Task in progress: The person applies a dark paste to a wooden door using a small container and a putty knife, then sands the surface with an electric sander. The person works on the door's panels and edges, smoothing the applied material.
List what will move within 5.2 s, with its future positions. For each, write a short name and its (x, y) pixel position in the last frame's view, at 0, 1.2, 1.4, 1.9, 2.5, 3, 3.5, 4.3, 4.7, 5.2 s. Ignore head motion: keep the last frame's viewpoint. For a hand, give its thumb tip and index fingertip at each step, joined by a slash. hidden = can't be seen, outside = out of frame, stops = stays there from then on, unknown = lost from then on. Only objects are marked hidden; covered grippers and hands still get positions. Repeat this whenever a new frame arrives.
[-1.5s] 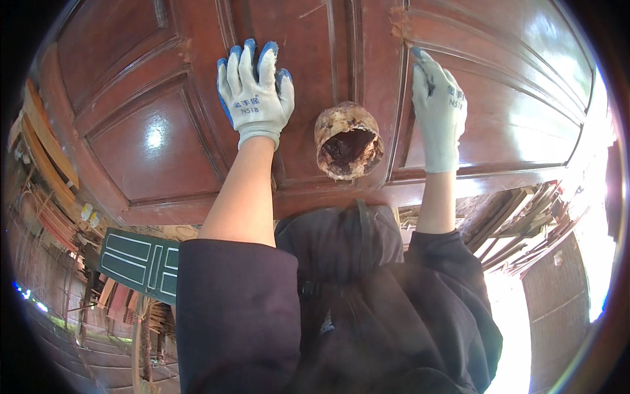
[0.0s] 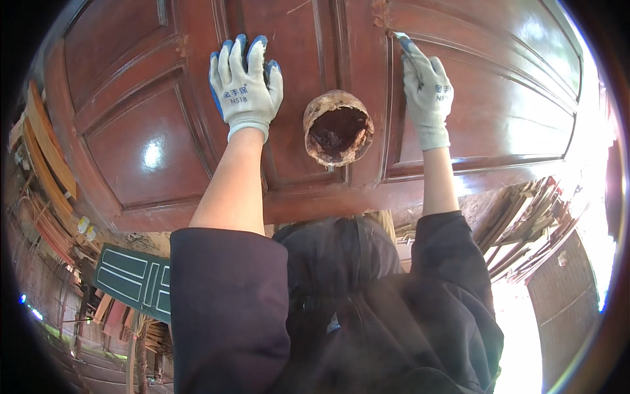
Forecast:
small paste container: (339, 129) (339, 129) (339, 129) (339, 129) (352, 115) (446, 197) (524, 177) (556, 136) (547, 127) (547, 129)
narrow putty knife: (393, 34) (397, 30) (397, 26) (451, 70) (467, 201) (461, 243) (504, 225) (552, 194) (554, 182) (561, 169)
left hand: (271, 66)/(263, 40) (273, 58)/(265, 35) (273, 58)/(265, 34) (273, 55)/(264, 31) (351, 116)/(308, 73) (423, 177)/(409, 155) (497, 162)/(502, 138) (532, 127)/(543, 118) (523, 127)/(534, 115) (523, 130)/(529, 112)
right hand: (404, 61)/(403, 42) (416, 46)/(412, 31) (414, 34)/(410, 21) (456, 88)/(452, 72) (469, 211)/(467, 197) (461, 247)/(461, 241) (504, 231)/(503, 223) (554, 198)/(552, 191) (555, 186)/(552, 181) (562, 174)/(560, 168)

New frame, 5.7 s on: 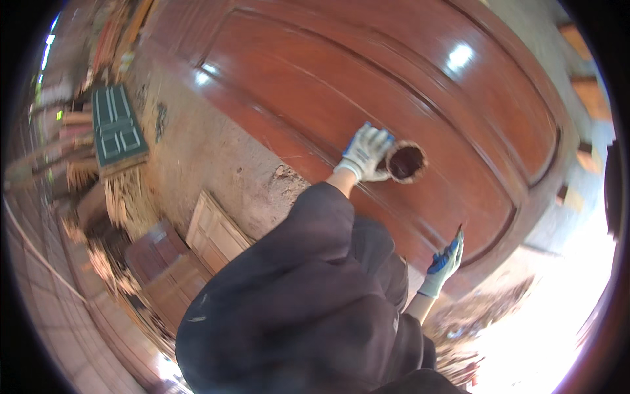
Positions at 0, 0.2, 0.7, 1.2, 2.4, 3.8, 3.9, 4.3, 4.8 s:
small paste container: (405, 162) (406, 163) (406, 163) (406, 163) (406, 163) (446, 335) (441, 339) (457, 351) (517, 324)
narrow putty knife: (460, 230) (453, 203) (463, 193) (458, 218) (439, 258) (422, 310) (424, 325) (449, 353) (509, 328)
left hand: (386, 173)/(392, 138) (392, 181)/(394, 145) (403, 175)/(402, 141) (351, 171)/(335, 147) (382, 175)/(379, 133) (423, 324)/(451, 315) (426, 340)/(453, 333) (475, 287)/(489, 265) (503, 253)/(515, 226)
right hand: (457, 239)/(461, 229) (450, 216)/(455, 200) (459, 208)/(462, 195) (455, 230)/(456, 219) (440, 264)/(438, 255) (441, 310)/(441, 297) (440, 322)/(440, 311) (462, 350)/(462, 337) (519, 319)/(517, 306)

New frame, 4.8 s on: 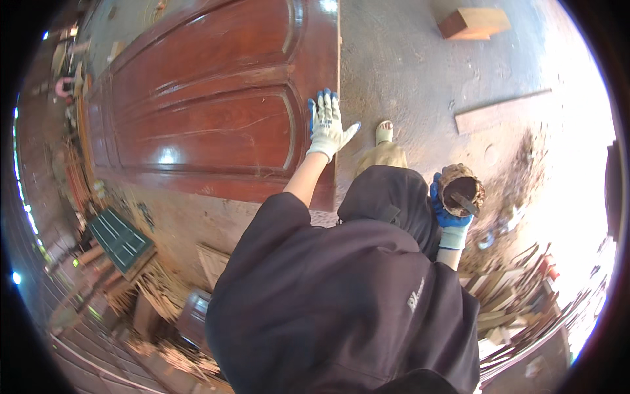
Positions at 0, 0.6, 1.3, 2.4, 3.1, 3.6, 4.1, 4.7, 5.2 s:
small paste container: (461, 190) (458, 45) outside outside outside hidden hidden hidden hidden
narrow putty knife: (466, 204) (470, 59) outside hidden hidden outside outside hidden hidden
left hand: (357, 126)/(332, 93) (363, 93)/(325, 80) (358, 23)/(326, 32) outside outside/(270, 1) outside/(237, 18) outside/(209, 4) unknown
right hand: (469, 183)/(458, 167) (463, 41)/(441, 40) outside outside outside outside outside unknown

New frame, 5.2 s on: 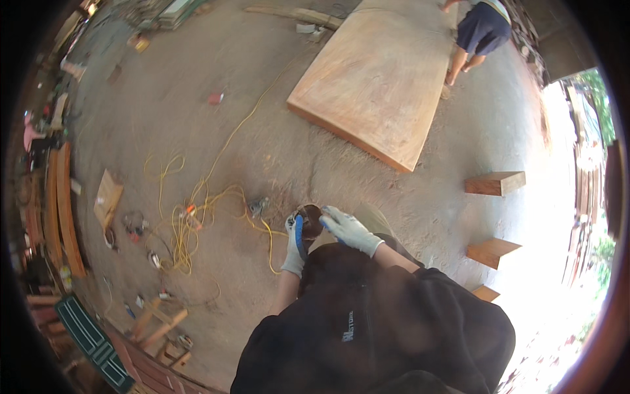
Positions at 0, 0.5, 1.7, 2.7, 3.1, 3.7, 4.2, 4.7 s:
small paste container: (309, 222) (316, 134) (326, 99) stops
gray electric sander: (258, 206) (258, 206) (258, 206) (255, 203) (218, 241) (195, 359) outside outside
left hand: (298, 218)/(299, 213) (307, 153)/(294, 163) (333, 206)/(332, 206) (327, 226)/(329, 233) (243, 265)/(237, 250) (218, 378)/(206, 370) (274, 379)/(278, 372) (259, 364)/(262, 356)
right hand: (325, 223)/(326, 210) (330, 138)/(330, 138) (300, 136)/(305, 138) (265, 195)/(267, 195) (220, 206)/(204, 210) (200, 354)/(198, 357) (244, 387)/(248, 390) outside

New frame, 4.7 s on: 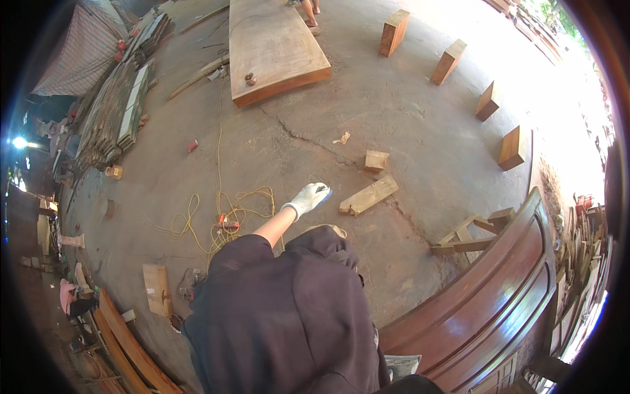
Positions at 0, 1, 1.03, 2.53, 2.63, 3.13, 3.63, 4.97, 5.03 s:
gray electric sander: (401, 366) (410, 343) (413, 337) (537, 227) (531, 234) (535, 223) (539, 203) (552, 196) (552, 196)
left hand: (327, 189)/(325, 187) (401, 177)/(400, 178) (410, 180)/(409, 181) (533, 224)/(533, 224) (528, 234)/(528, 235) (527, 220)/(525, 223) (546, 199)/(544, 200) (552, 196)/(549, 198) (552, 197)/(548, 200)
right hand: (394, 340)/(403, 344) (400, 345)/(404, 355) (402, 339)/(407, 350) (521, 222)/(522, 228) (513, 228)/(517, 241) (530, 216)/(530, 221) (545, 192)/(546, 197) (550, 190)/(551, 194) (549, 191)/(550, 195)

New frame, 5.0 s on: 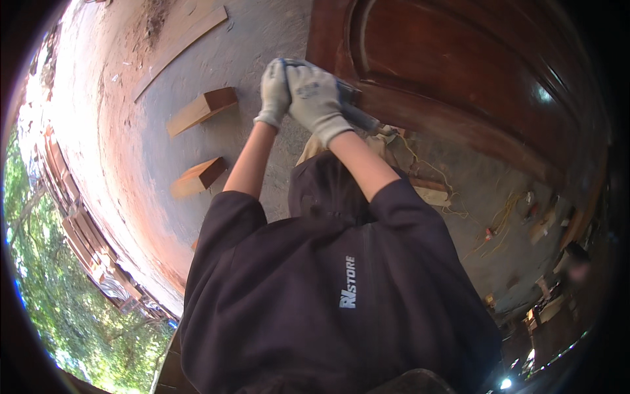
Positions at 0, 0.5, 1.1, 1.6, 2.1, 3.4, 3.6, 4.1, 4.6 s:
gray electric sander: (327, 94) (426, 127) (316, 103) (403, 120) (370, 121) (363, 92) (336, 97) (454, 120) (438, 115)
left hand: (280, 61)/(293, 62) (451, 116)/(451, 113) (259, 79)/(272, 76) (413, 110)/(413, 108) (352, 93)/(350, 96) (316, 54)/(323, 56) (277, 67)/(285, 67) (477, 95)/(473, 97) (434, 77)/(434, 83)
right hand: (295, 89)/(295, 77) (436, 147)/(446, 125) (277, 104)/(274, 89) (413, 142)/(416, 120) (349, 123)/(352, 107) (331, 84)/(334, 76) (299, 93)/(298, 81) (464, 122)/(472, 115) (436, 108)/(439, 95)

